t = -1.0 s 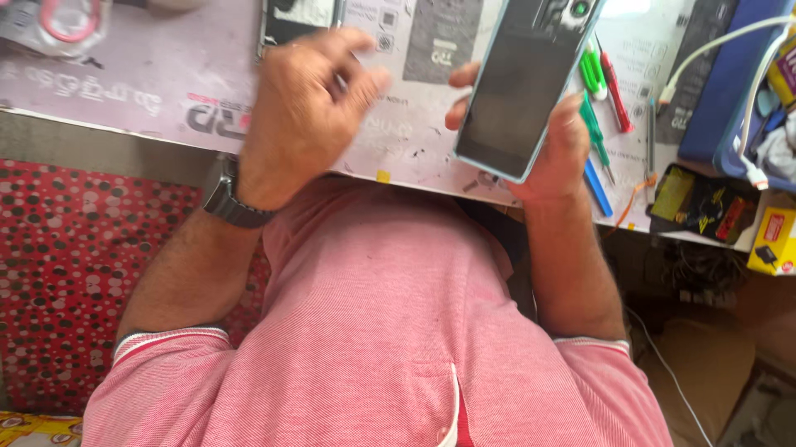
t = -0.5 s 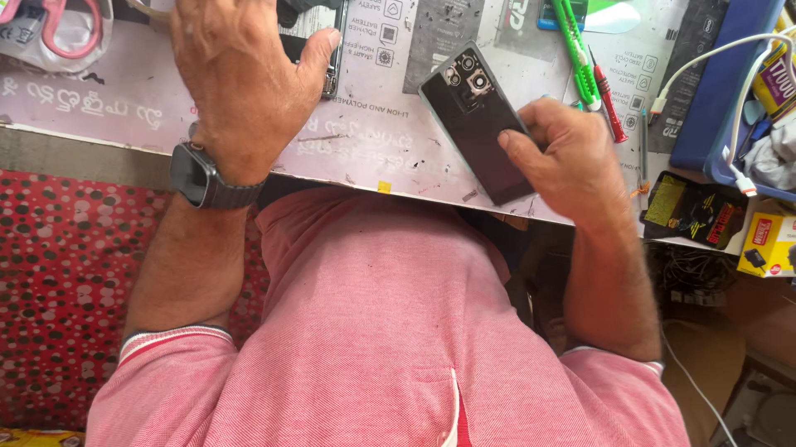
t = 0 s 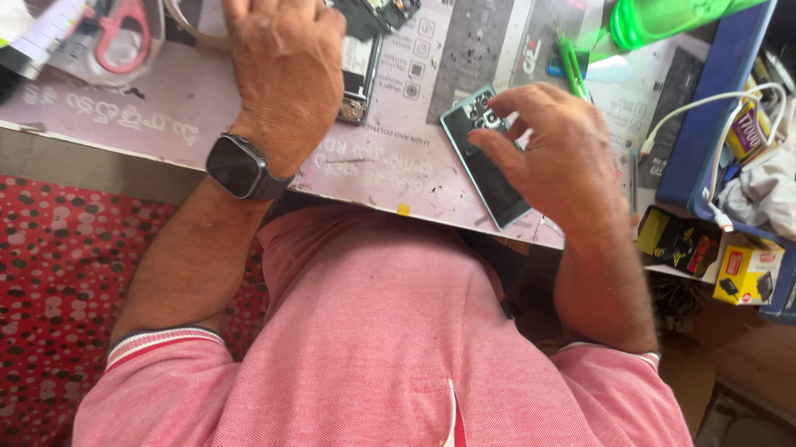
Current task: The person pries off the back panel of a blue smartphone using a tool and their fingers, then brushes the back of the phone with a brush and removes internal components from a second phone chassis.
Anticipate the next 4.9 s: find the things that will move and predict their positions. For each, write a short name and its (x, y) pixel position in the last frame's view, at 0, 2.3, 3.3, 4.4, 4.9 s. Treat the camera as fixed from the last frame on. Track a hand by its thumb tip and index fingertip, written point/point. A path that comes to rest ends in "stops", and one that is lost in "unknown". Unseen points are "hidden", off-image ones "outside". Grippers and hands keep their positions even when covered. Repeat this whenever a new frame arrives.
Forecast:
open phone chassis: (356, 65) (356, 65) (369, 90) (385, 101) (392, 99)
black motherboard cover with orange flex cable: (376, 14) (472, 75) (396, 35) (403, 50) (406, 54)
left hand: (322, 35)/(327, 32) (360, 24)/(352, 4) (371, 26)/(403, 22) (368, 46)/(401, 38) (384, 54)/(414, 43)
right hand: (476, 136)/(496, 106) (505, 81)/(506, 46) (424, 37)/outside (428, 66)/(435, 15) (428, 53)/(431, 15)

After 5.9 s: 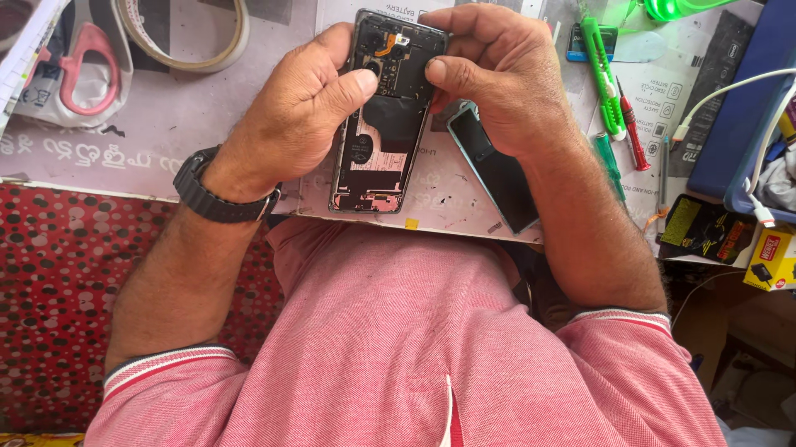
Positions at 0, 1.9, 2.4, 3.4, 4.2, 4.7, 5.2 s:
blue phone back panel: (495, 168) (495, 168) (495, 168) (495, 168) (497, 164) (522, 159) (496, 136)
open phone chassis: (387, 114) (370, 124) (368, 121) (366, 127) (360, 124) (354, 106) (354, 100)
black motherboard cover with orange flex cable: (397, 65) (387, 90) (384, 77) (383, 81) (372, 69) (368, 43) (362, 34)
left hand: (372, 81)/(391, 65) (367, 68)/(413, 83) (357, 60)/(399, 65) (385, 92)/(409, 78) (368, 80)/(400, 76) (360, 57)/(399, 56) (353, 42)/(397, 50)
right hand: (434, 64)/(427, 25) (484, 100)/(491, 88) (436, 144)/(456, 90) (413, 79)/(414, 72) (487, 211)/(537, 158) (525, 197)/(506, 162) (543, 130)/(453, 114)

